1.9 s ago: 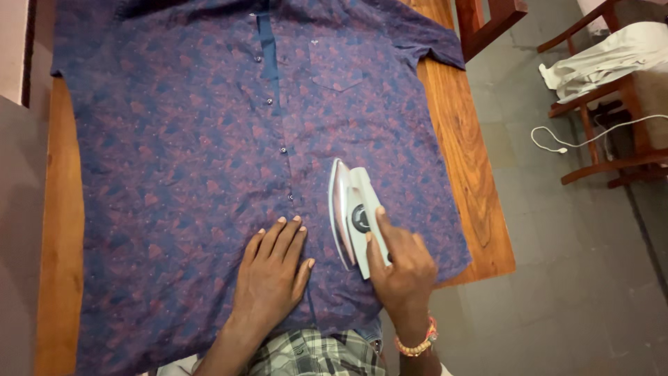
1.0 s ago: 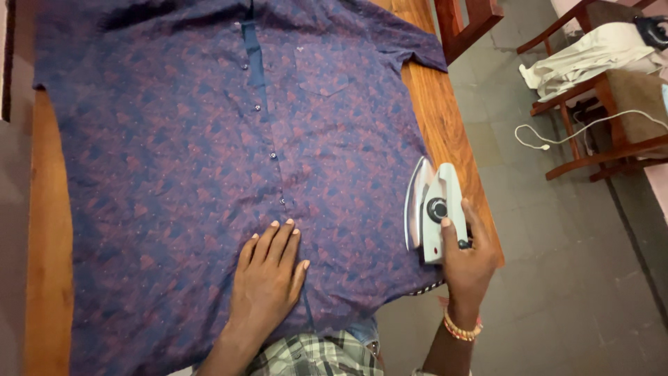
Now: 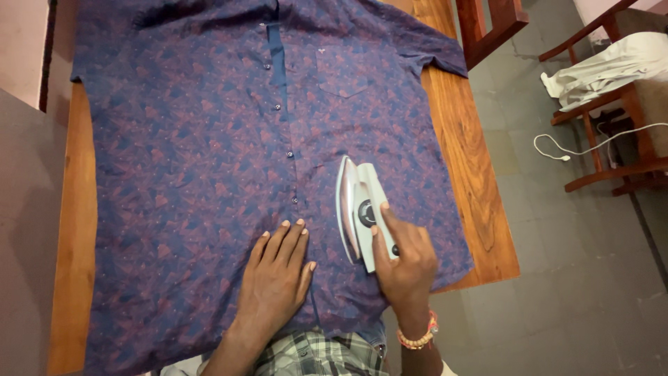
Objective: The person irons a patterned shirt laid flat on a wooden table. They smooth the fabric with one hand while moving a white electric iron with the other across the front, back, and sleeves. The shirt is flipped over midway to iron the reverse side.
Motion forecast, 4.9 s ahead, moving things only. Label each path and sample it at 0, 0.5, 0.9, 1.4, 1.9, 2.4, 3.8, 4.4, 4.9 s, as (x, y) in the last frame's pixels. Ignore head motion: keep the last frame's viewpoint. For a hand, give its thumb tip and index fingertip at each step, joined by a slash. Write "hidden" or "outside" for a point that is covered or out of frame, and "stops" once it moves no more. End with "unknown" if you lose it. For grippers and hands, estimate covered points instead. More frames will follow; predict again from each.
white electric iron: (364, 213) (437, 211) (434, 234) (285, 253) (249, 255) (242, 259) (255, 260) (211, 267) (155, 277)
left hand: (313, 264)/(303, 231) (313, 264)/(302, 230) (318, 266)/(311, 234) (223, 265)/(216, 242) (272, 283)/(245, 255) (268, 270)/(224, 218) (264, 266)/(252, 224) (212, 271)/(186, 234) (145, 277)/(110, 242)
right hand: (377, 229)/(385, 206) (447, 222)/(465, 203) (447, 242)/(463, 221) (302, 280)/(306, 235) (261, 325)/(275, 252) (382, 232)/(408, 202) (288, 248)/(293, 211) (290, 253)/(281, 221) (291, 251)/(282, 220)

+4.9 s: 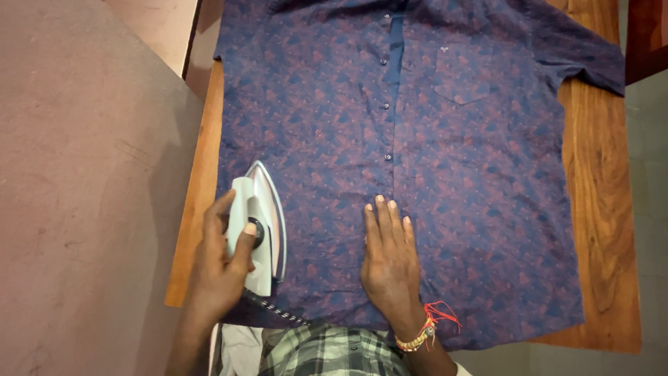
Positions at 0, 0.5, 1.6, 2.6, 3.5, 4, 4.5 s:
white electric iron: (257, 230) (208, 248) (334, 160) (246, 131) (548, 267) (620, 254) (476, 188)
left hand: (251, 227)/(229, 191) (197, 245)/(175, 208) (340, 141)/(332, 110) (239, 102)/(224, 76) (556, 332)/(571, 296) (436, 225)/(431, 184) (420, 223)/(405, 174)
right hand: (373, 239)/(371, 207) (373, 239)/(371, 206) (368, 234)/(373, 205) (374, 233)/(380, 205) (551, 303)/(539, 272) (628, 261)/(629, 237) (468, 178)/(469, 163)

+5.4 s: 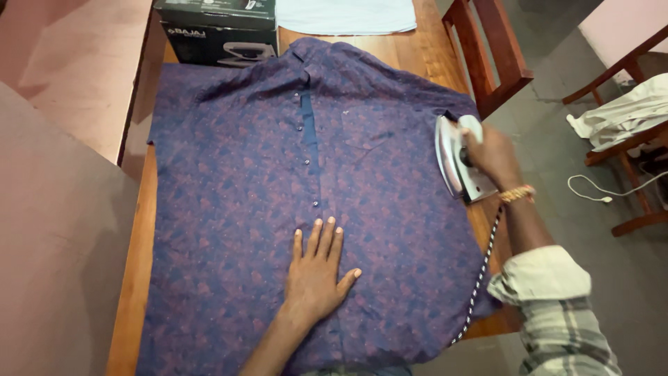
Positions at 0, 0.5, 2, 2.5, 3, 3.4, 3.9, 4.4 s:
white electric iron: (461, 159) (536, 192) (539, 238) (556, 238) stops
purple patterned shirt: (311, 207) (311, 207) (311, 207) (311, 207) (311, 207) (313, 197) (328, 185) (311, 192)
left hand: (357, 270)/(337, 228) (336, 275)/(321, 230) (336, 281)/(327, 234) (258, 170)/(298, 151) (232, 150)/(258, 140) (361, 104)/(342, 98) (442, 146)/(443, 108) (386, 58)/(382, 50)
right hand: (462, 128)/(473, 131) (563, 192)/(557, 193) (532, 259)/(553, 249) (541, 221)/(476, 188) (434, 145)/(441, 140) (424, 131)/(439, 123) (388, 140)/(400, 121) (340, 167)/(349, 139)

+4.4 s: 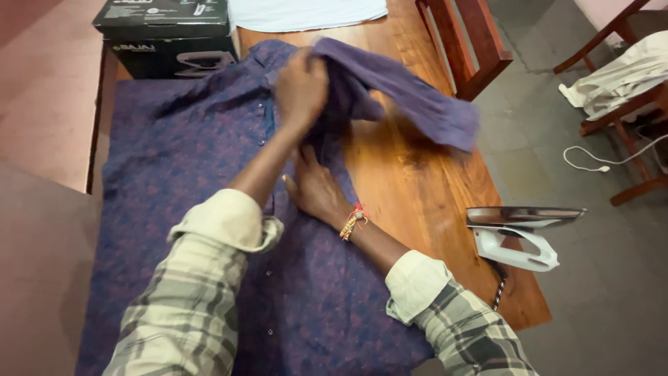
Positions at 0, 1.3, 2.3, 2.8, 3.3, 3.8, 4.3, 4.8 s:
purple patterned shirt: (245, 217) (233, 243) (200, 269) (41, 199) (48, 169) (200, 226) (257, 226) (279, 215)
left hand: (315, 57)/(312, 49) (151, 144)/(102, 114) (61, 139)/(74, 112) outside outside outside (49, 66)/(39, 71) (93, 64)/(96, 63)
right hand: (288, 180)/(294, 148) (281, 178)/(275, 172) (169, 142)/(156, 123) outside outside outside (357, 40)/(351, 34) (370, 39)/(369, 38)

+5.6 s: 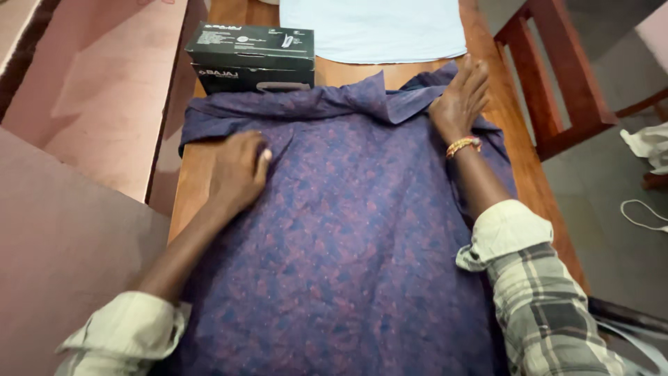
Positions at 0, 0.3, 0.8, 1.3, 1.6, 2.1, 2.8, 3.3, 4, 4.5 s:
purple patterned shirt: (339, 230) (345, 231) (338, 232) (336, 230) (335, 229) (347, 227) (350, 214) (351, 222) (342, 232) (353, 243)
left hand: (265, 155)/(257, 139) (259, 171)/(241, 141) (239, 182)/(217, 155) (239, 178)/(221, 151) (252, 133)/(235, 99) (237, 82)/(237, 86) (288, 126)/(279, 103) (285, 124)/(273, 98) (373, 181)/(371, 159) (444, 251)/(450, 219)
right hand: (445, 93)/(470, 56) (441, 133)/(451, 119) (456, 156)/(473, 143) (471, 112)/(490, 112) (458, 129)/(467, 117) (471, 112)/(472, 110) (458, 85)/(465, 84) (459, 90)/(475, 73) (449, 235)/(457, 208) (471, 324)/(496, 300)

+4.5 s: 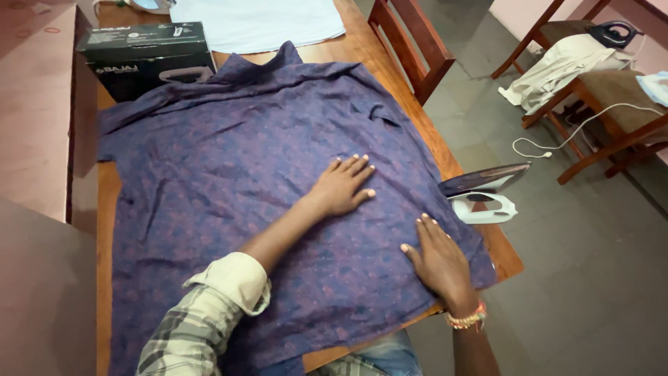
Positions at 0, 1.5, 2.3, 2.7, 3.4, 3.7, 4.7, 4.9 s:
white electric iron: (482, 195) (482, 195) (482, 195) (482, 195) (485, 173) (477, 169) (602, 177) hidden
left hand: (371, 194)/(371, 166) (239, 182)/(224, 156) (225, 180)/(202, 160) (230, 182)/(207, 161) (232, 176)/(209, 156) (228, 176)/(205, 155) stops
right hand: (405, 247)/(421, 221) (320, 118)/(330, 94) (328, 117)/(336, 95) (325, 107)/(323, 63) (482, 198)/(518, 181) (469, 183)/(464, 183) (498, 36)/(501, 23) (463, 9)/outside

